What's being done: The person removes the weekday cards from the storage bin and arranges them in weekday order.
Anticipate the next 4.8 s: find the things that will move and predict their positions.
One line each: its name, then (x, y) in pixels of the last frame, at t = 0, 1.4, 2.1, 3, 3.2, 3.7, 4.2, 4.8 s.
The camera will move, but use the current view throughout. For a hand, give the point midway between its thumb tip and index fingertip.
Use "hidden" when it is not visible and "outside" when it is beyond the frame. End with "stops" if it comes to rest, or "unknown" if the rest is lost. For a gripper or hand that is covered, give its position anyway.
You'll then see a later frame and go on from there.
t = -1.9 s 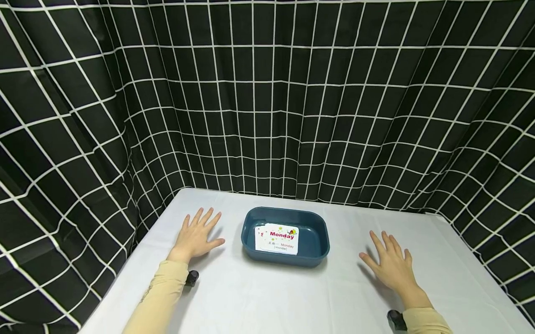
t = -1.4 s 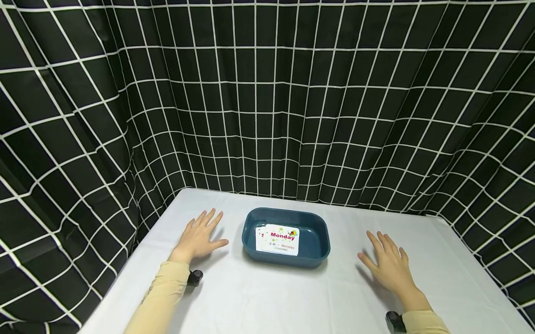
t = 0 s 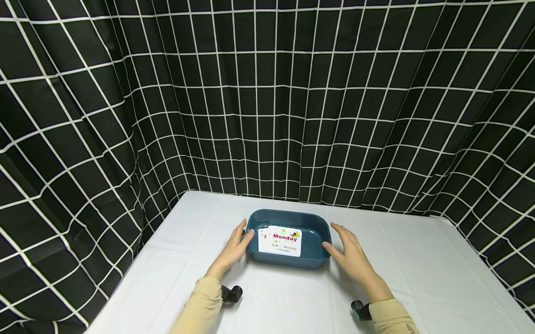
left hand: (257, 225) (260, 233) stops
right hand: (335, 233) (313, 231) (307, 230) (302, 225) (301, 226) (301, 229) (302, 232) (302, 236)

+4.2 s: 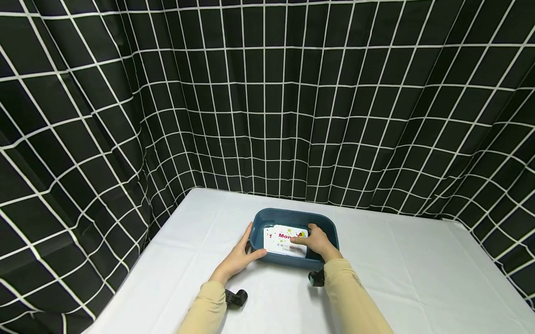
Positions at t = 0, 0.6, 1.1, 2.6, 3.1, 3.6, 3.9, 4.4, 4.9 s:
white Monday card: (286, 241) (286, 241) (287, 240) (297, 240) (304, 237) (319, 234) (337, 231) (360, 238) (362, 247)
right hand: (309, 233) (308, 236) (308, 239) (315, 229) (324, 227) (340, 224) (358, 223) (380, 230) (382, 240)

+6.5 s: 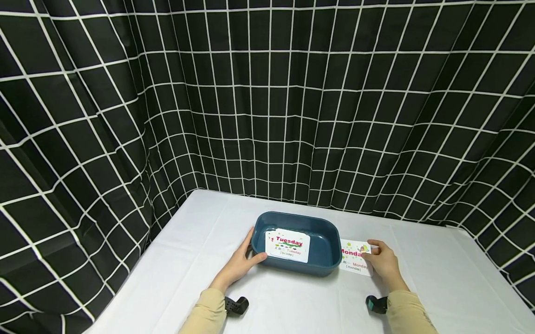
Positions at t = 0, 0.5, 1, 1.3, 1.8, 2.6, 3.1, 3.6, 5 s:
right hand: (375, 249) (377, 250) (377, 250) (378, 250) (375, 242) (356, 226) (344, 223) (331, 222) (311, 229)

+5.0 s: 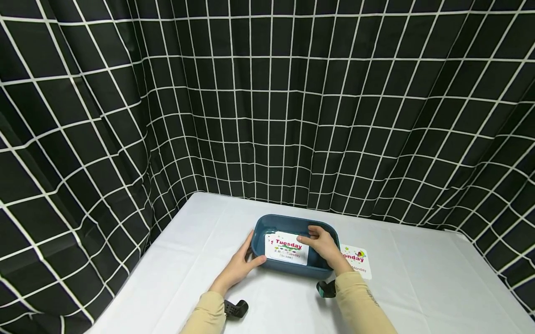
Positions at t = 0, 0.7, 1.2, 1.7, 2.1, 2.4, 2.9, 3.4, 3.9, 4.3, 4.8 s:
white Tuesday card: (288, 248) (288, 248) (288, 248) (287, 249) (287, 247) (287, 247) (288, 248) (293, 243) (297, 240) (299, 238) (302, 236)
right hand: (311, 232) (308, 237) (307, 239) (308, 244) (307, 245) (307, 245) (308, 247) (314, 242) (318, 235) (321, 230) (325, 228)

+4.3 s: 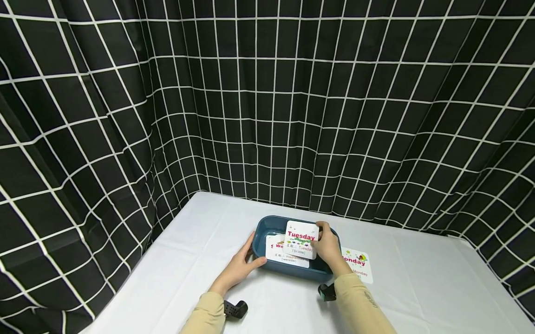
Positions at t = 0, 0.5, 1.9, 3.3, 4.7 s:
white Tuesday card: (301, 239) (304, 238) (345, 254) (393, 278) (391, 274)
right hand: (323, 233) (327, 231) (372, 248) (419, 272) (417, 271)

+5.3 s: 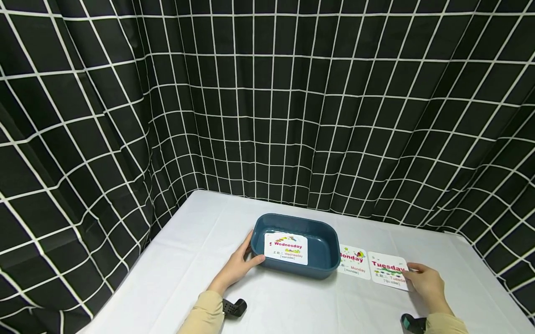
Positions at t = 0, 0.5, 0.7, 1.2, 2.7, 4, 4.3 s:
right hand: (415, 270) (418, 267) (414, 259) (392, 246) (330, 228) (309, 235) (307, 236)

